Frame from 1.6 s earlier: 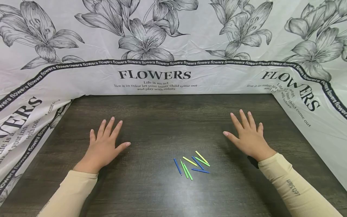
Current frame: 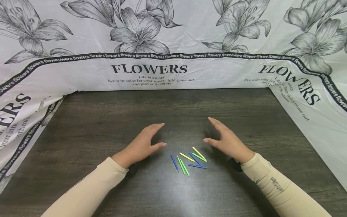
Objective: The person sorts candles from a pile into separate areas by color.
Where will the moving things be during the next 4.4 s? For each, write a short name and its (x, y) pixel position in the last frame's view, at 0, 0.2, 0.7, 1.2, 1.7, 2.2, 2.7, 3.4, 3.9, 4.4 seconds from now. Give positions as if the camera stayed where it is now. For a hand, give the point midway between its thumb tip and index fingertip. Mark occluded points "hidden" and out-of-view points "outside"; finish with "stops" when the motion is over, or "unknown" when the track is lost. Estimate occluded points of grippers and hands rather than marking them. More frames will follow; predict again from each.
left hand: (163, 134) (168, 135) (177, 140) (182, 149) (185, 152) (186, 154) stops
right hand: (205, 129) (202, 131) (197, 135) (196, 143) (196, 148) (197, 151) stops

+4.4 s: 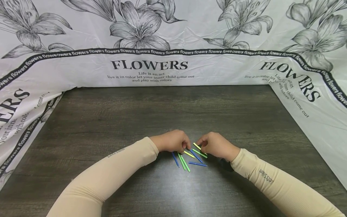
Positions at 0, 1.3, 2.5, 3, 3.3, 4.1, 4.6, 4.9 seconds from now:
yellow candle: (200, 148) (190, 125) (184, 113) (183, 111) stops
right hand: (199, 149) (189, 125) (182, 112) stops

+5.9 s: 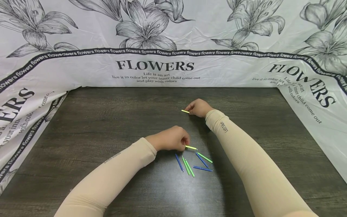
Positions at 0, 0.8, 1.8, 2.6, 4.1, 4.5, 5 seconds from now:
yellow candle: (189, 147) (182, 135) (182, 122) (182, 118) (184, 114) stops
left hand: (183, 148) (177, 136) (177, 124) (177, 119) (179, 114) stops

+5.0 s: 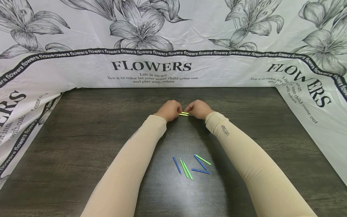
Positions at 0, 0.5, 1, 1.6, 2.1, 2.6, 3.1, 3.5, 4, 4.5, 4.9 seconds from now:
left hand: (177, 114) (177, 113) (177, 113) (176, 111) (177, 113) (176, 125) (173, 134) (174, 144) (177, 153) (175, 158) (175, 161)
right hand: (186, 113) (186, 114) (186, 114) (187, 111) (189, 112) (190, 121) (192, 129) (193, 134) (197, 141) (199, 153) (199, 160)

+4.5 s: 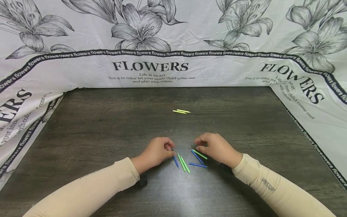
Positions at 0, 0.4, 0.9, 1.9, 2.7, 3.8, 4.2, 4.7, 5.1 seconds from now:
blue candle: (175, 160) (175, 160) (175, 160) (175, 160) (175, 161) (175, 162) (175, 161) (175, 154) (174, 148)
left hand: (172, 152) (172, 156) (173, 156) (173, 159) (174, 161) (171, 162) (171, 162) (172, 156) (170, 149)
right hand: (195, 148) (195, 155) (196, 157) stops

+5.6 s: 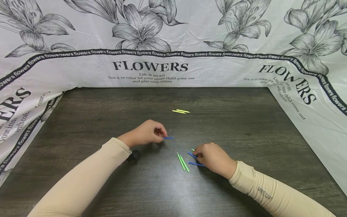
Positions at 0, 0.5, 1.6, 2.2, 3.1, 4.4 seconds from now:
blue candle: (165, 138) (156, 130) (143, 122) (139, 123) stops
left hand: (162, 140) (152, 132) (139, 124) (135, 125) stops

